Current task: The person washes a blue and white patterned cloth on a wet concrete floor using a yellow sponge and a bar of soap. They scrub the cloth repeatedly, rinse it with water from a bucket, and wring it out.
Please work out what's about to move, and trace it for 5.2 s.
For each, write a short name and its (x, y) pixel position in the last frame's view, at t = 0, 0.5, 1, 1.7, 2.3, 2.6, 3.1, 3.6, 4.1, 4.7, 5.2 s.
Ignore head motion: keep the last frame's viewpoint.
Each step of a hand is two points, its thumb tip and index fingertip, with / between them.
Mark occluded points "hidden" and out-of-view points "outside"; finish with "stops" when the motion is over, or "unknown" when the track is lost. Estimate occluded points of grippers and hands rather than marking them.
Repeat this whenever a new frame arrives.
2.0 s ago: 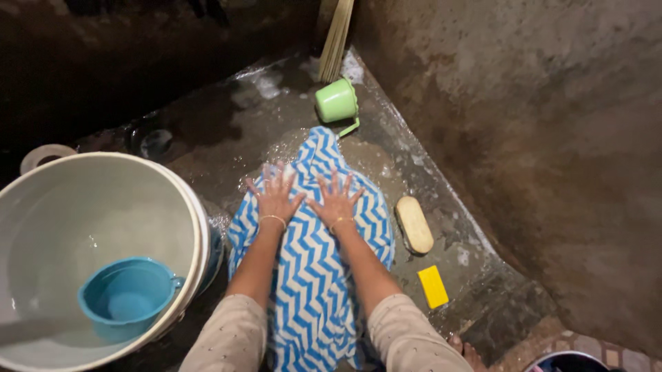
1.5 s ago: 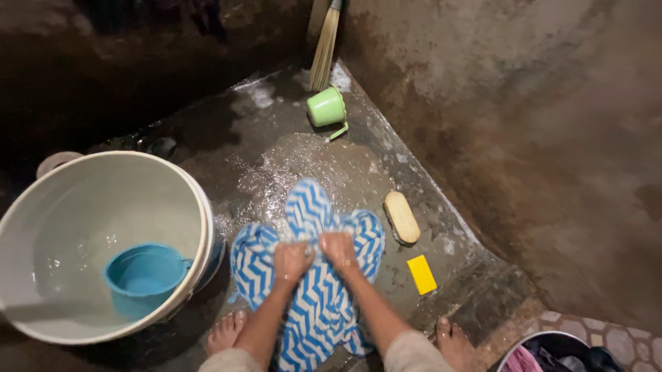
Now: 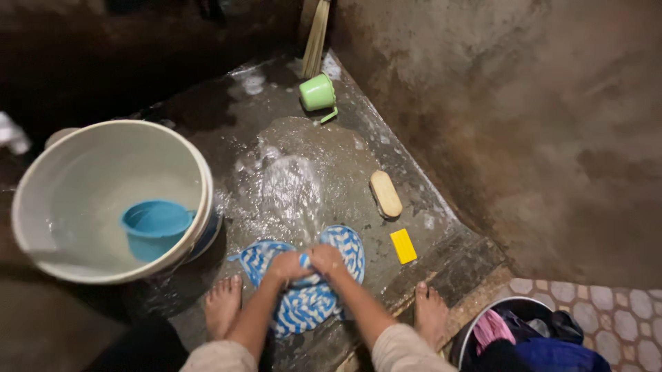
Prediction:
blue and white zigzag cloth: (306, 284) (307, 289) (309, 228) (303, 198) (278, 122) (307, 179) (311, 183) (313, 188) (317, 192) (318, 197) (315, 192)
cream oval scrub brush: (386, 194) (386, 194) (386, 194) (386, 194) (389, 199) (391, 201) (393, 204) (317, 238) (323, 266) (325, 269) (322, 238)
left hand: (315, 276)/(310, 257) (307, 313)/(306, 273) (290, 180)/(283, 154) (280, 263)/(273, 264) (224, 154)/(223, 152) (279, 241)/(272, 245) (304, 260)/(306, 253) (323, 285)/(319, 285) (323, 315)/(322, 289) stops
right hand: (306, 256)/(310, 255) (318, 301)/(320, 268) (327, 173)/(339, 151) (324, 263)/(338, 254) (361, 79)/(340, 72) (391, 157)/(383, 158) (385, 215)/(401, 208) (318, 256)/(334, 227) (309, 278)/(306, 251) (311, 269)/(308, 246) (311, 251)/(306, 230)

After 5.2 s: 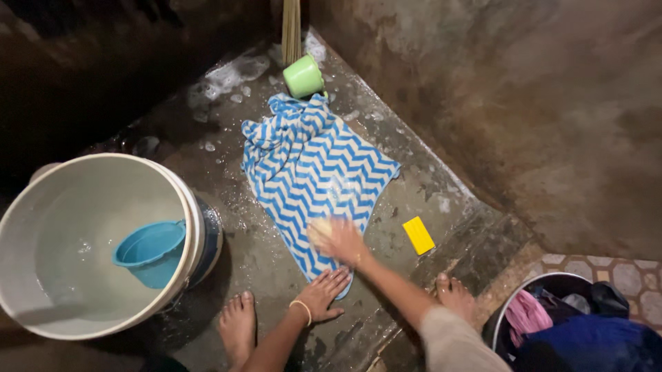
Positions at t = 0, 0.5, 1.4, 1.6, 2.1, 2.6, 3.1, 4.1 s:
cream oval scrub brush: (329, 234) (328, 196) (296, 229) (288, 192) (286, 185) (319, 222) (342, 254) (333, 261)
left hand: (342, 313)/(343, 281) (342, 316)/(348, 279) (345, 310)/(346, 280) (344, 312)/(346, 281) (346, 312)/(346, 283) (346, 312)/(351, 277) (345, 313)/(348, 281) (327, 307)/(312, 299)
right hand: (319, 249)/(311, 228) (316, 219)/(305, 200) (290, 242)/(275, 228) (275, 208)/(267, 189) (275, 206)/(264, 188) (313, 234)/(307, 216) (335, 266)/(322, 250) (317, 266)/(318, 240)

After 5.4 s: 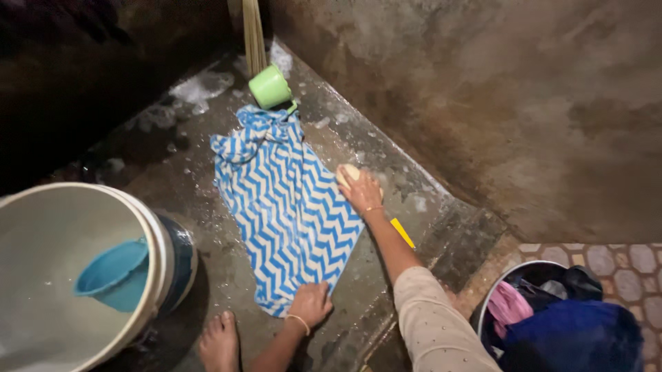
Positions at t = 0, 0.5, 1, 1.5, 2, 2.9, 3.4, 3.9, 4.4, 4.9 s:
blue and white zigzag cloth: (288, 207) (287, 202) (292, 202) (291, 198) (290, 201) (292, 196) (291, 189) (292, 189) (277, 186) (276, 208)
cream oval scrub brush: (355, 180) (346, 202) (335, 232) (309, 255) (298, 220) (273, 237) (274, 277) (254, 167) (326, 218) (337, 250)
left hand: (328, 295)/(323, 287) (329, 300)/(324, 292) (328, 300)/(323, 291) (329, 306)/(324, 292) (326, 304)/(323, 291) (326, 303)/(322, 292) (328, 299)/(327, 287) (309, 288)/(309, 275) (294, 262)/(278, 257) (308, 272)/(306, 268)
right hand: (336, 191)/(335, 171) (336, 210)/(331, 192) (327, 242)/(318, 228) (304, 256)/(293, 242) (291, 232)/(283, 215) (266, 247)/(254, 233) (269, 278)/(248, 267) (247, 179)/(244, 156) (313, 226)/(320, 199) (336, 239)/(342, 221)

